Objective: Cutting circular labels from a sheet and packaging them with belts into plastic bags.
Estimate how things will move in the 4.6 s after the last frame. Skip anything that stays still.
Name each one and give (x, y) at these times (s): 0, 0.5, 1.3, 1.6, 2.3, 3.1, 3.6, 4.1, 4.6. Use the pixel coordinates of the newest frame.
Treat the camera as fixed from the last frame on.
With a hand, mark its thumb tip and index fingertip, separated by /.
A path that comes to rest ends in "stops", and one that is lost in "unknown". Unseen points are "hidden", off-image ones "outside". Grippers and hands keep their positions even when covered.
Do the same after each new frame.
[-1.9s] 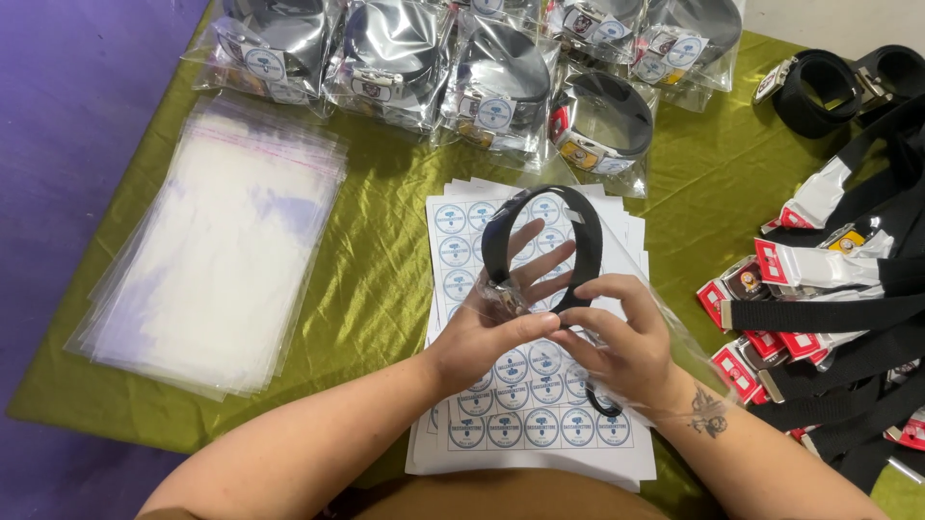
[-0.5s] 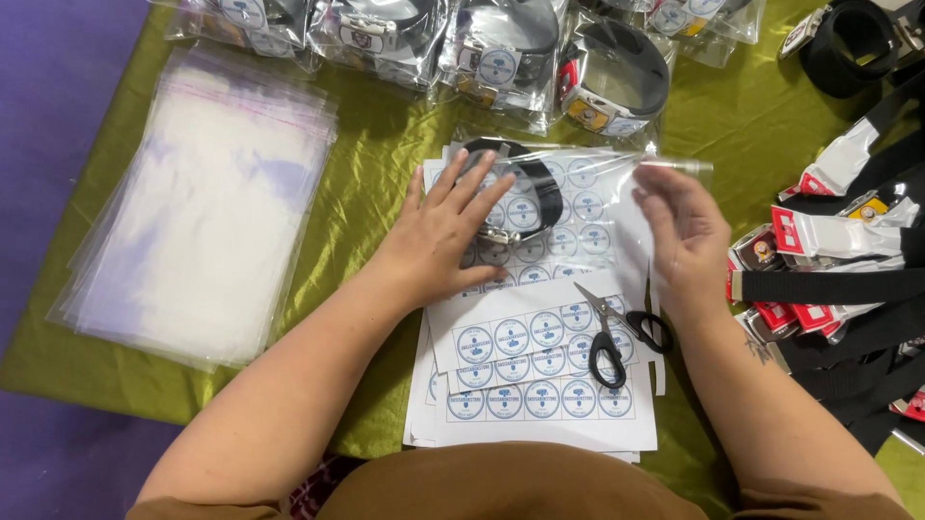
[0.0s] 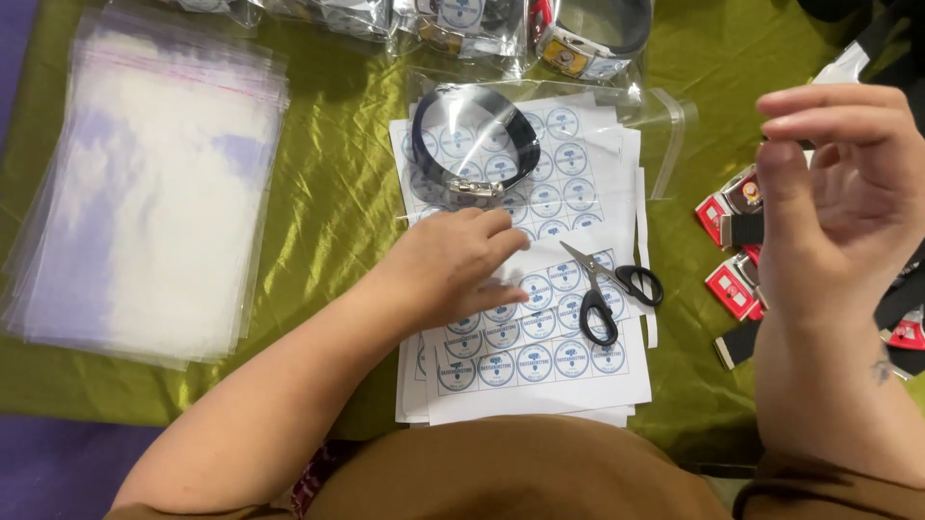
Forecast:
black-handled scissors: (604, 286) (601, 285) (620, 286) (594, 297) (579, 314) (577, 313) (575, 315) (573, 313) (571, 309)
paper strip of round blue labels: (552, 270) (538, 272) (511, 180) (501, 175) (538, 209) (542, 218) stops
left hand: (525, 299)/(516, 248) (520, 315)/(507, 250) (505, 207)/(475, 231) (497, 200)/(483, 224) (516, 243)/(475, 257) (518, 251)/(488, 263) (518, 252)/(493, 265) stops
right hand: (775, 131)/(784, 134) (619, 315)/(636, 284) (643, 288)/(617, 292) (607, 351)/(570, 321) (610, 346)/(567, 343) (603, 346)/(567, 340) (602, 348)/(567, 342) (599, 344)/(575, 340) (594, 345)/(591, 340)

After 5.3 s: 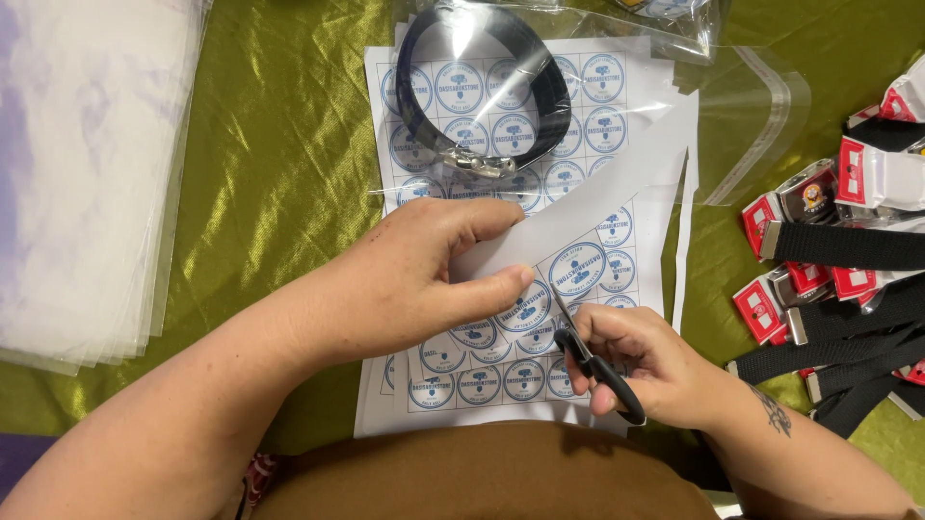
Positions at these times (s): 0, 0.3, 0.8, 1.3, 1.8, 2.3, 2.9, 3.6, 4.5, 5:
black-handled scissors: (581, 347) (579, 345) (576, 340) (574, 340) (574, 346) (651, 322) (599, 334) (625, 350) (590, 355) (592, 352)
paper strip of round blue labels: (564, 238) (564, 240) (564, 241) (560, 249) (551, 270) (642, 259) (686, 320) (515, 155) (550, 181) (545, 190)
left hand: (526, 278)/(481, 282) (526, 277)/(481, 282) (526, 275)/(478, 277) (529, 287)/(479, 291) (535, 300)/(478, 304) (542, 352)/(541, 273) (592, 314)/(635, 294) (529, 210)/(526, 178) (560, 263)/(518, 271) (564, 271)/(529, 272)
right hand: (600, 407)/(593, 368) (594, 401)/(595, 366) (588, 393)/(594, 367) (584, 397)/(587, 371) (577, 397)/(587, 370) (645, 352)/(609, 311) (607, 385)/(583, 357) (648, 425)/(589, 350) (606, 408)/(579, 365) (609, 406)/(568, 359)

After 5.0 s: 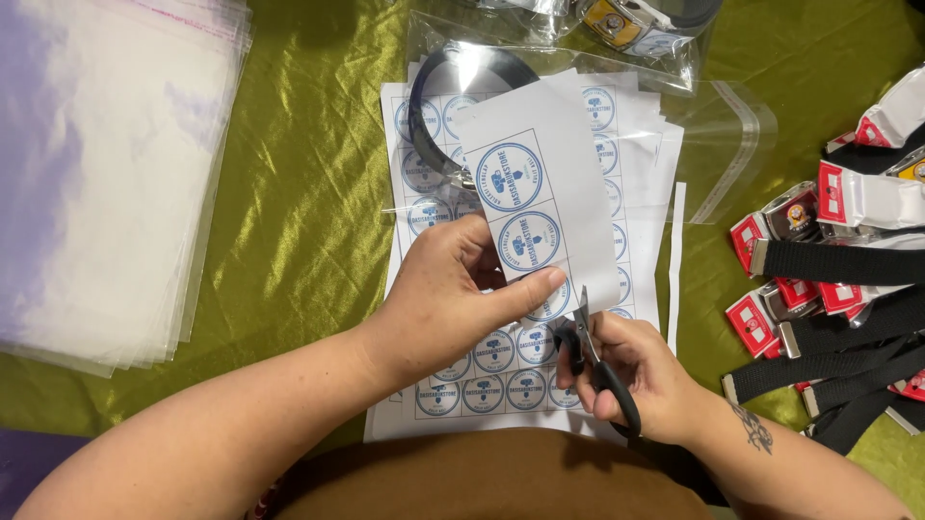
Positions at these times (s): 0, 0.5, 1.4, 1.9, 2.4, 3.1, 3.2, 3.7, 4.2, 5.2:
black-handled scissors: (590, 358) (585, 348) (585, 342) (586, 339) (587, 333) (658, 366) (614, 343) (605, 345) (557, 331) (556, 332)
paper strip of round blue labels: (538, 202) (538, 198) (540, 207) (548, 208) (551, 203) (562, 302) (537, 300) stops
single round blue label: hidden hidden hidden hidden hidden (448, 180) (466, 192) (513, 242) (555, 256) (579, 268)
left hand: (561, 280)/(530, 281) (555, 274)/(531, 273) (563, 284)/(537, 283) (564, 288)/(535, 287) (563, 286)/(546, 286) (452, 159)/(444, 92) (473, 181)/(478, 131) (502, 220)/(505, 197) (531, 266)/(539, 222) (550, 276)/(553, 272)
right hand: (605, 405)/(568, 367) (582, 387)/(577, 372) (585, 384)/(587, 367) (574, 372)/(580, 364) (580, 367)/(587, 364) (682, 405)/(689, 410) (629, 379)/(658, 365) (632, 392)/(651, 318) (573, 376)/(571, 306) (617, 252)/(609, 232)

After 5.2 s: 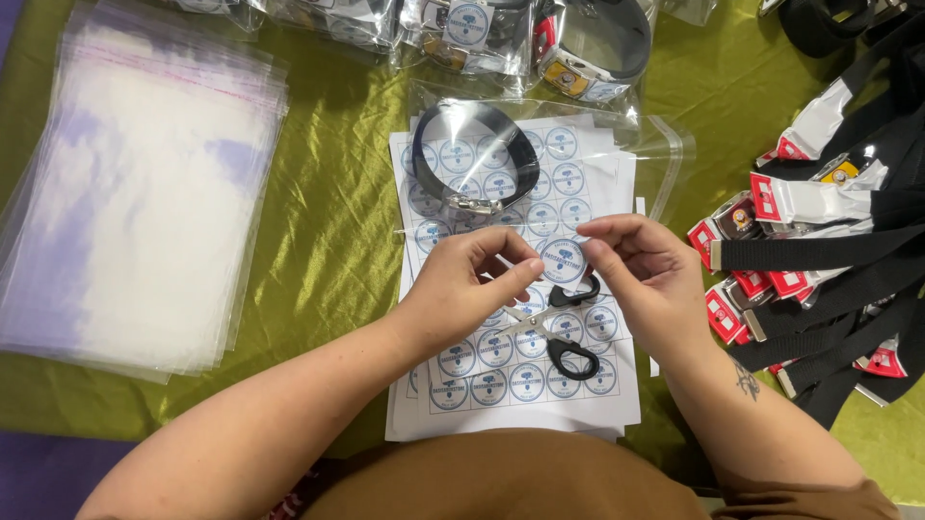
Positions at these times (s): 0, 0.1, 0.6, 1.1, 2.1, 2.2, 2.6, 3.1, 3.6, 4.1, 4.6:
coiled black belt in clear plastic bag: (478, 156) (478, 156) (478, 156) (481, 159) (482, 163) (483, 163) (482, 163) (488, 164) (497, 248) (503, 243) (507, 158)
single round blue label: (562, 260) (565, 260) (745, 176) (602, 175) (503, 224) (503, 223) (505, 225) (507, 226) hidden hidden hidden
left hand: (539, 265)/(542, 264) (538, 263)/(542, 264) (473, 183)/(473, 161) (487, 225)/(441, 101) (489, 250)/(474, 126) (489, 249)/(474, 124) (487, 250)/(475, 125) (500, 247)/(472, 122) (475, 185)/(431, 223) (463, 177)/(459, 178) (451, 156)/(444, 135)
right hand: (592, 246)/(584, 231) (618, 232)/(593, 223) (773, 176)/(779, 172) (625, 177)/(619, 169) (528, 224)/(506, 214) (532, 213)/(508, 212) (515, 222)/(515, 218) (597, 173)/(591, 184) (663, 203)/(664, 182) (582, 199)/(577, 208) (637, 130)/(634, 132)

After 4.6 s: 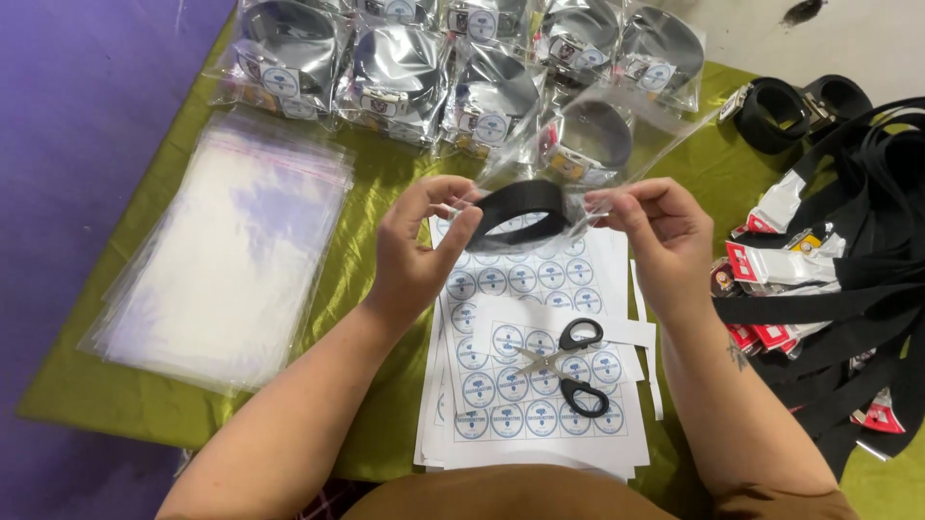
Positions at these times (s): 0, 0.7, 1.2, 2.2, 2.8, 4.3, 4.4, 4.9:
coiled black belt in clear plastic bag: (520, 212) (511, 227) (510, 237) (506, 232) (505, 233) (517, 215) (514, 214) (511, 221)
left hand: (481, 208)/(475, 195) (458, 194)/(460, 193) (453, 189)/(449, 186) (448, 199)/(437, 146) (455, 195)/(433, 139) (466, 202)/(481, 193) (466, 199)/(482, 194) (474, 207)/(480, 203)
right hand: (615, 195)/(614, 198) (593, 211)/(597, 204) (603, 207)/(629, 201) (601, 212)/(599, 173) (591, 214)/(591, 187) (567, 217)/(546, 223) (563, 218)/(539, 226) (555, 232)/(536, 231)

